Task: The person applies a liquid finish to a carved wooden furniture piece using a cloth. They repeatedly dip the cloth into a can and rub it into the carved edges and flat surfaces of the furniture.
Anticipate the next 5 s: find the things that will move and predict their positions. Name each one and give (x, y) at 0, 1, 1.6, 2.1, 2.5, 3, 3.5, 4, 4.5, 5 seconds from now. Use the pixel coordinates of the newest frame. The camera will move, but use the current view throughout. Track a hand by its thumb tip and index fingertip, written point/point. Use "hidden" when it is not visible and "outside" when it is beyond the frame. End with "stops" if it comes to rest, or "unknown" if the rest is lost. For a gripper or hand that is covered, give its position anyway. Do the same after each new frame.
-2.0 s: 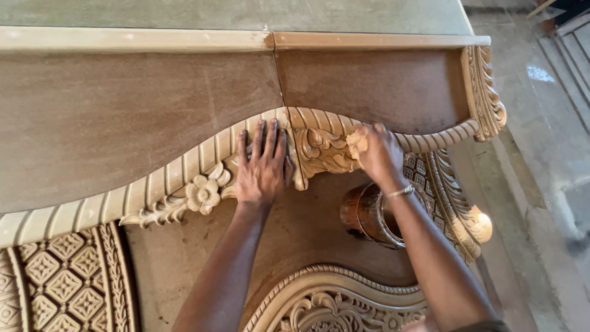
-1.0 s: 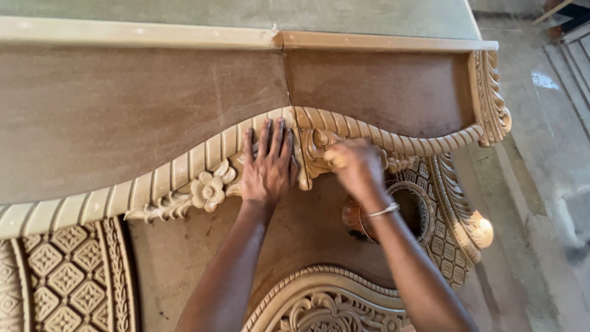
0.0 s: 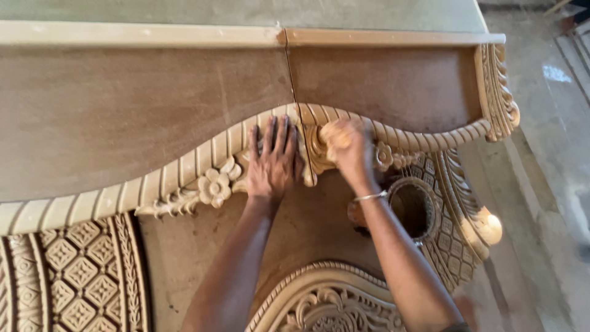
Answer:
orange-stained cloth rag: (335, 139) (347, 140) (383, 151) (391, 155) (380, 153) (389, 155) (410, 224) (348, 315) outside outside
left hand: (297, 155)/(290, 124) (297, 155)/(290, 124) (293, 156)/(286, 124) (291, 155)/(286, 121) (290, 155)/(285, 123) (290, 156)/(285, 122) (287, 153)/(283, 121) (337, 278)/(336, 259) outside outside
right hand: (335, 138)/(335, 124) (351, 140)/(349, 125) (385, 146)/(388, 139) (392, 161)/(394, 145) (389, 151)/(389, 140) (389, 150)/(385, 146) (415, 224)/(420, 213) (363, 315)/(360, 287) outside/(375, 330) outside

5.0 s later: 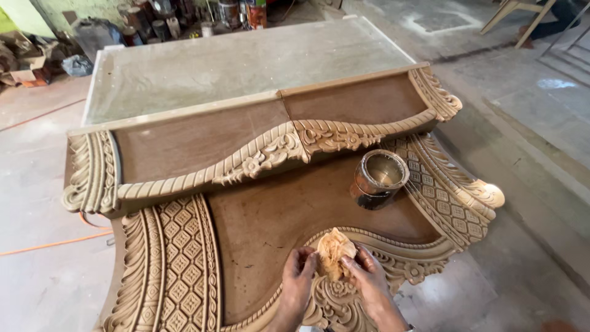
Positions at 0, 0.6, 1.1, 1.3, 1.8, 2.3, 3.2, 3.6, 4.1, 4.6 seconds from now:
orange-stained cloth rag: (336, 253) (345, 267) (399, 291) (429, 324) outside outside outside outside outside outside
left hand: (315, 254)/(316, 252) (320, 266)/(320, 260) (372, 294)/(362, 273) (406, 318)/(405, 307) outside outside/(397, 310) outside outside (350, 324)/(344, 312) (264, 331)/outside
right hand: (347, 258)/(349, 247) (381, 275)/(379, 268) (428, 279)/(421, 272) (452, 295)/(443, 286) outside/(473, 310) (447, 321)/(441, 315) (404, 323)/(395, 314) outside/(390, 326) (478, 296)/(463, 289) (582, 309)/(572, 293)

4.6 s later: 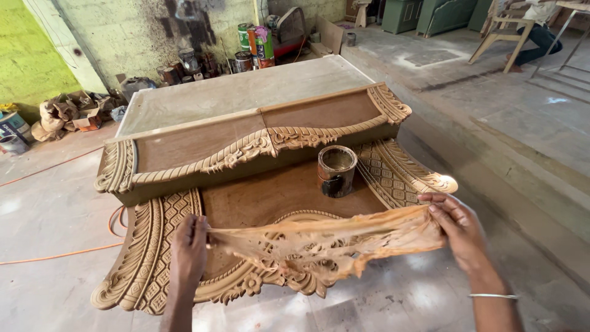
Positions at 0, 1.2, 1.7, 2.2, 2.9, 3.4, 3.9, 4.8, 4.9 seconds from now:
orange-stained cloth rag: (323, 244) (260, 277) (273, 277) (282, 288) (329, 299) (306, 288) (319, 290) (272, 244) (273, 239)
left hand: (201, 218)/(209, 227) (132, 264)/(137, 273) (125, 305)/(121, 309) (242, 289)/(260, 289) (314, 278)/(327, 275) (285, 291)/(307, 295) (311, 276)/(315, 273) (266, 234)/(266, 233) (262, 234)/(262, 233)
right hand: (432, 209)/(425, 199) (370, 240)/(358, 227) (380, 224)/(383, 202) (291, 276)/(289, 232) (359, 275)/(328, 293) (317, 263)/(305, 265) (339, 271)/(321, 284) (276, 237)/(283, 227) (277, 233)/(286, 221)

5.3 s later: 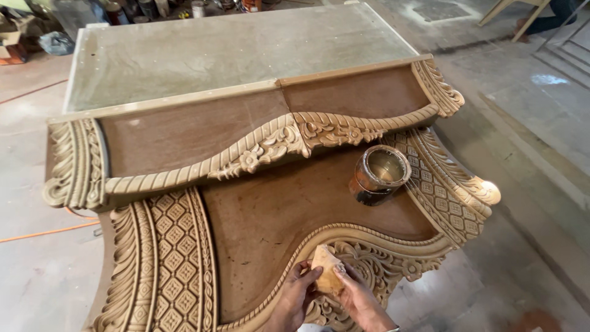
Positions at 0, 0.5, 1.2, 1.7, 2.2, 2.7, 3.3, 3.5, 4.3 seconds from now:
orange-stained cloth rag: (327, 270) (338, 227) (408, 160) (396, 145) (404, 156) (395, 159) (393, 159) (396, 156) (377, 167)
open metal can of finish: (380, 175) (380, 175) (381, 161) (376, 172) (378, 176) (383, 169) (381, 180) (380, 182) (355, 190)
left hand: (317, 268)/(315, 263) (332, 227)/(331, 225) (376, 179)/(372, 175) (375, 187)/(377, 182) (370, 192)/(374, 184) (368, 181)/(361, 162) (371, 190)/(349, 171) (371, 189)/(346, 176) (346, 200)/(329, 187)
right hand: (339, 269)/(330, 263) (350, 234)/(343, 230) (419, 162)/(411, 160) (395, 148)/(394, 149) (408, 163)/(407, 153) (402, 169)/(393, 163) (397, 158)/(398, 153) (399, 156)/(397, 153) (382, 177)/(380, 162)

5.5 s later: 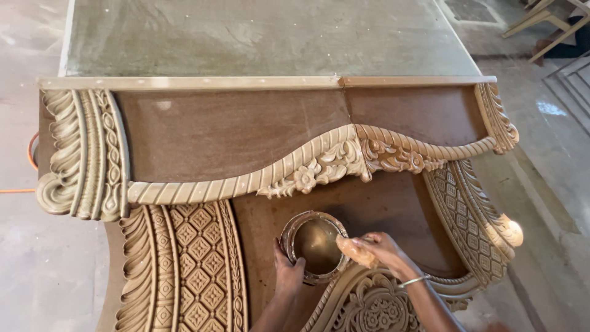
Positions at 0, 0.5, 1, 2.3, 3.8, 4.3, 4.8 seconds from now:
orange-stained cloth rag: (356, 251) (366, 267) (350, 175) (327, 161) (326, 161) (323, 162) (321, 164)
left hand: (302, 259)/(273, 239) (299, 254)/(275, 248) (291, 165)/(282, 146) (287, 155)/(273, 141) stops
right hand: (355, 242)/(358, 246) (367, 261)/(358, 250) (345, 177)/(343, 162) (337, 167)/(328, 162) (334, 171)/(329, 164) (328, 181)/(326, 177) (320, 174)/(316, 170)

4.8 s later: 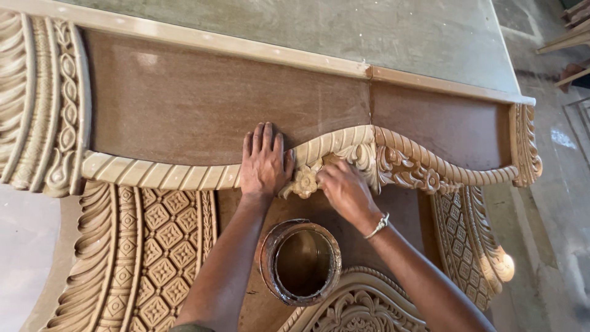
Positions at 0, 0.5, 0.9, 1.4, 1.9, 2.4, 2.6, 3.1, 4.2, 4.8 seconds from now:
orange-stained cloth rag: (327, 168) (327, 170) (328, 191) (342, 184) (310, 258) (330, 272) (347, 279) (360, 268) (348, 180) (353, 173)
right hand: (325, 179)/(321, 174) (324, 183)/(322, 172) (325, 198)/(327, 183) (337, 191)/(341, 179) (310, 272)/(300, 258) (335, 267)/(326, 258) (345, 268)/(349, 268) (362, 259)/(354, 252) (354, 186)/(347, 178) (355, 183)/(347, 171)

